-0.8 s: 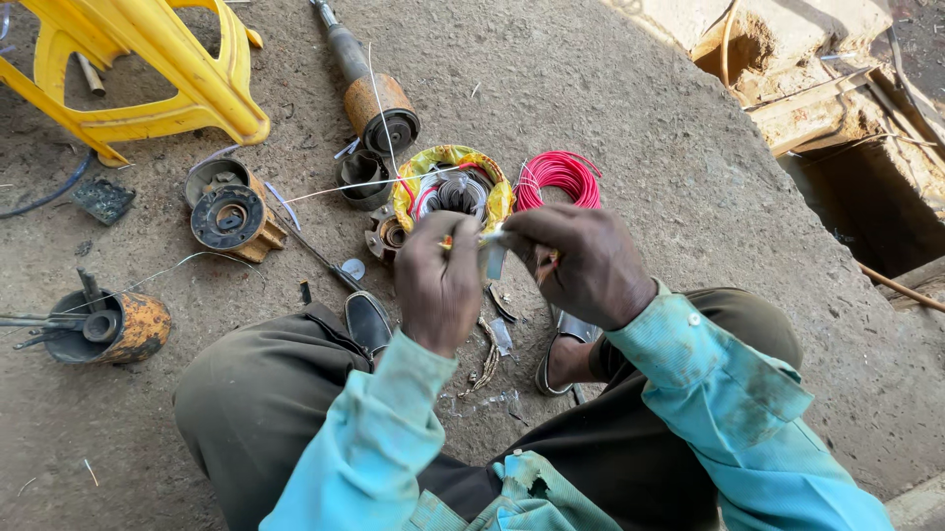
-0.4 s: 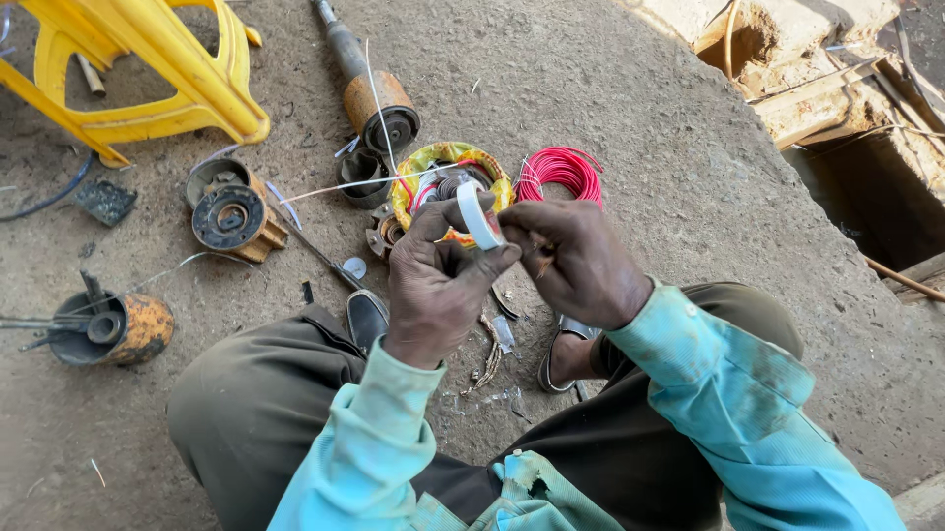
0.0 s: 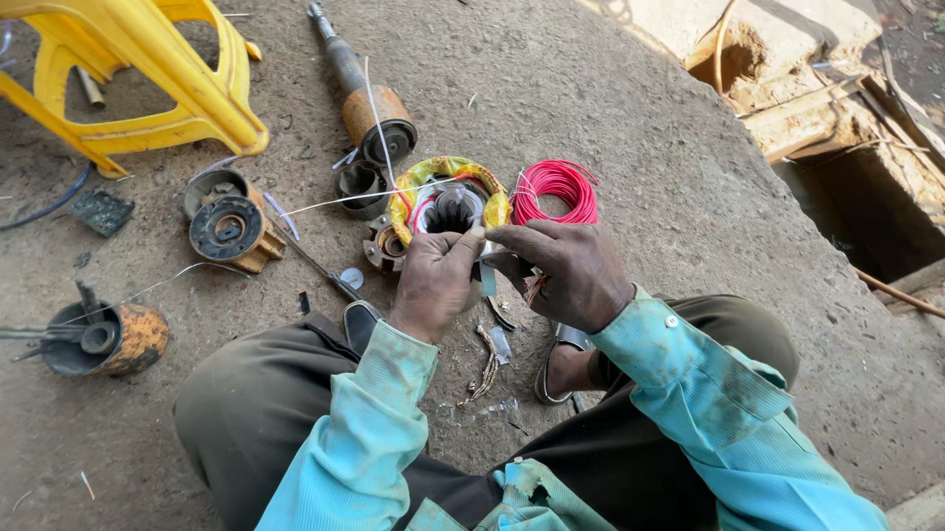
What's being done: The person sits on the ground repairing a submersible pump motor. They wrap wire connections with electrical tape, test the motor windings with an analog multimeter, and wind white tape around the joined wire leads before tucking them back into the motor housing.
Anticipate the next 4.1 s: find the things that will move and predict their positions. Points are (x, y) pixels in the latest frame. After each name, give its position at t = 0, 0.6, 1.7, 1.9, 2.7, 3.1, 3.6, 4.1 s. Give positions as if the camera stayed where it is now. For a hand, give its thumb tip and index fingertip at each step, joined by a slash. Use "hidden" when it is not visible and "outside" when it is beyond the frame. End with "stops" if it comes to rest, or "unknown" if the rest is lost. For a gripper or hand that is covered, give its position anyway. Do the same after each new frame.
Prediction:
white tape roll: (486, 271) (465, 218) (483, 210) (491, 258) (473, 230) (476, 269) (475, 263) (452, 235)
joined wire leads: (495, 251) (496, 252) (511, 238) (504, 246) (490, 248) (476, 246) stops
left hand: (479, 225)/(484, 266) (488, 243)/(486, 243) (508, 235)/(503, 227) (493, 223)/(494, 254) (484, 221)/(486, 249) (484, 269)/(482, 273) (476, 221)/(481, 255) (460, 264)/(459, 239)
right hand: (503, 266)/(490, 242) (498, 270)/(494, 256) (515, 259)/(510, 249) (507, 258)/(505, 245) (492, 260)/(499, 249) (495, 251)/(497, 245) (485, 260)/(491, 247) (489, 252)/(485, 245)

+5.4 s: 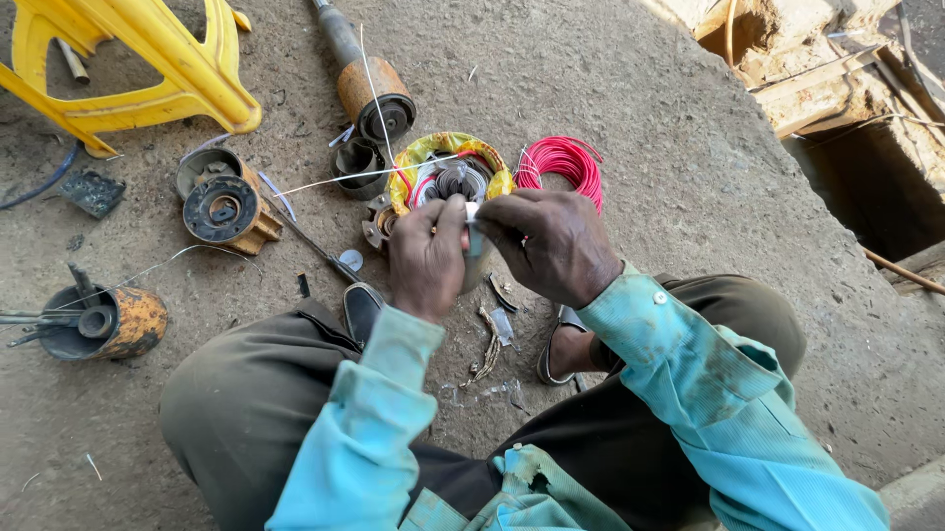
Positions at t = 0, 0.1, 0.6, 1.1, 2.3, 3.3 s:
white tape roll: (472, 232) (472, 242) (460, 209) (450, 216) (474, 243) (478, 223)
left hand: (456, 203)/(462, 217) (456, 220)/(457, 231) (471, 196)/(479, 213) (458, 235)/(467, 220) (473, 195)/(483, 224) (478, 220)/(485, 233)
right hand: (484, 227)/(486, 214) (488, 223)/(493, 212) (480, 234)/(489, 225) (485, 226)/(485, 220) (480, 226)/(484, 216) (494, 210)/(495, 202)

